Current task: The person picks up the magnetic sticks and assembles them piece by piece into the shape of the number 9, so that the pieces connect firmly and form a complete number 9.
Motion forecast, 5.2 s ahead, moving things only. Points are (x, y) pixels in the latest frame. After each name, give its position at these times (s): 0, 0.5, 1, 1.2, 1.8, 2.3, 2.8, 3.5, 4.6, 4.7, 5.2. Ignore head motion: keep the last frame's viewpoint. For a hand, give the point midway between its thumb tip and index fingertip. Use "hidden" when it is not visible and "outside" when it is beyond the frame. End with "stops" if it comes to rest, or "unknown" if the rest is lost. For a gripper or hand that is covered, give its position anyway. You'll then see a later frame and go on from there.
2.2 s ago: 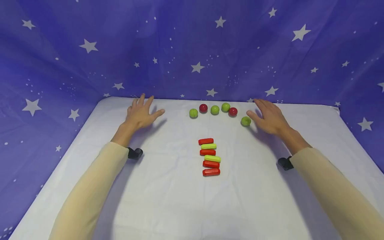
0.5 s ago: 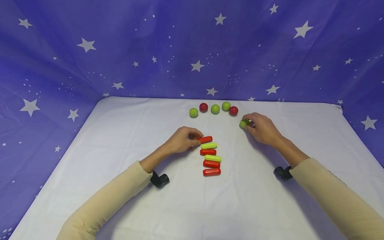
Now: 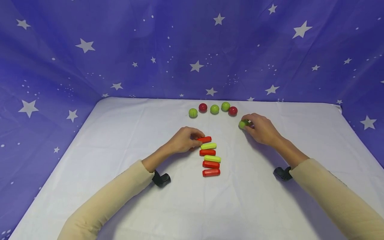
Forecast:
green magnetic ball: (243, 125) (240, 126) (225, 128) (224, 130) (224, 130) (224, 130) (224, 130) hidden (224, 129) stops
red magnetic stick: (204, 139) (204, 140) (204, 140) (204, 140) (204, 139) (206, 134) (210, 128) (213, 129) stops
left hand: (202, 141) (202, 142) (202, 142) (202, 142) (202, 141) (204, 136) (207, 129) (211, 129) (209, 128) (208, 126) (195, 109)
right hand: (243, 124) (240, 125) (224, 129) stops

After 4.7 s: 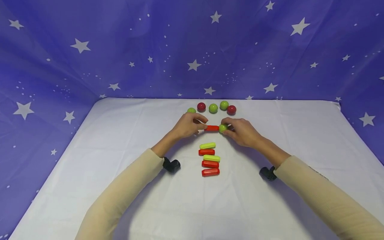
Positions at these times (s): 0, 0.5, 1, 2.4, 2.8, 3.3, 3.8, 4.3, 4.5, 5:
green magnetic ball: (191, 111) (191, 111) (192, 112) (192, 115) (191, 116) (195, 125) (198, 126) stops
left hand: (206, 125) (193, 109) (190, 108) (192, 114) (192, 115) (196, 124) (198, 126) stops

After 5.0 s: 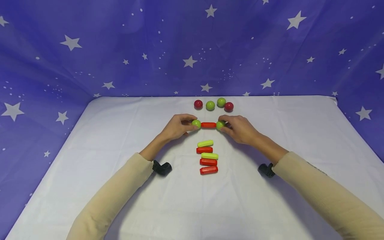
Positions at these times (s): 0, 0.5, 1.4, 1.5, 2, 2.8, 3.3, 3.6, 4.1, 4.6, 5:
yellow-green magnetic stick: (205, 143) (205, 143) (206, 143) (205, 143) (194, 143) (195, 138) (194, 138) (195, 137) (196, 136) stops
left hand: (196, 124) (195, 123) (203, 141) (202, 142) (194, 142) (196, 135) (196, 134) (197, 133) (197, 131) stops

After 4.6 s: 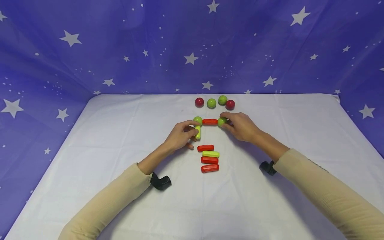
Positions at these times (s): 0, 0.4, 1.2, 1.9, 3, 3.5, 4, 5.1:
left hand: (198, 129) (198, 128) (196, 127) (193, 123) (197, 99) (201, 101) (199, 101) (195, 106)

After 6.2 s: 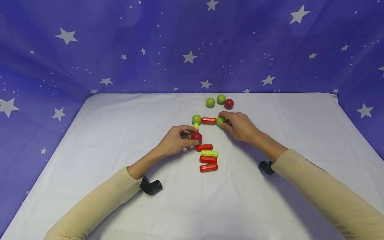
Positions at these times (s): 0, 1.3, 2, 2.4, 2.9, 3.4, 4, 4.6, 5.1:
right hand: (219, 121) (219, 121) (219, 121) (219, 121) (219, 121) (219, 121) (219, 121) (219, 122) (208, 140)

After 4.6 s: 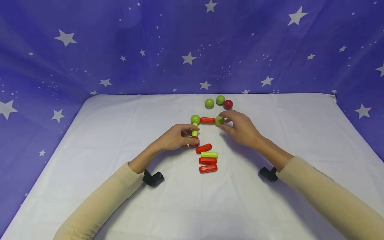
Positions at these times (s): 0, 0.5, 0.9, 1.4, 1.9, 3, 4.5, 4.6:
red magnetic stick: (203, 149) (203, 149) (203, 149) (204, 148) (211, 145) (207, 142) stops
right hand: (218, 123) (207, 141) (206, 144) (207, 145) (214, 145) (210, 143) stops

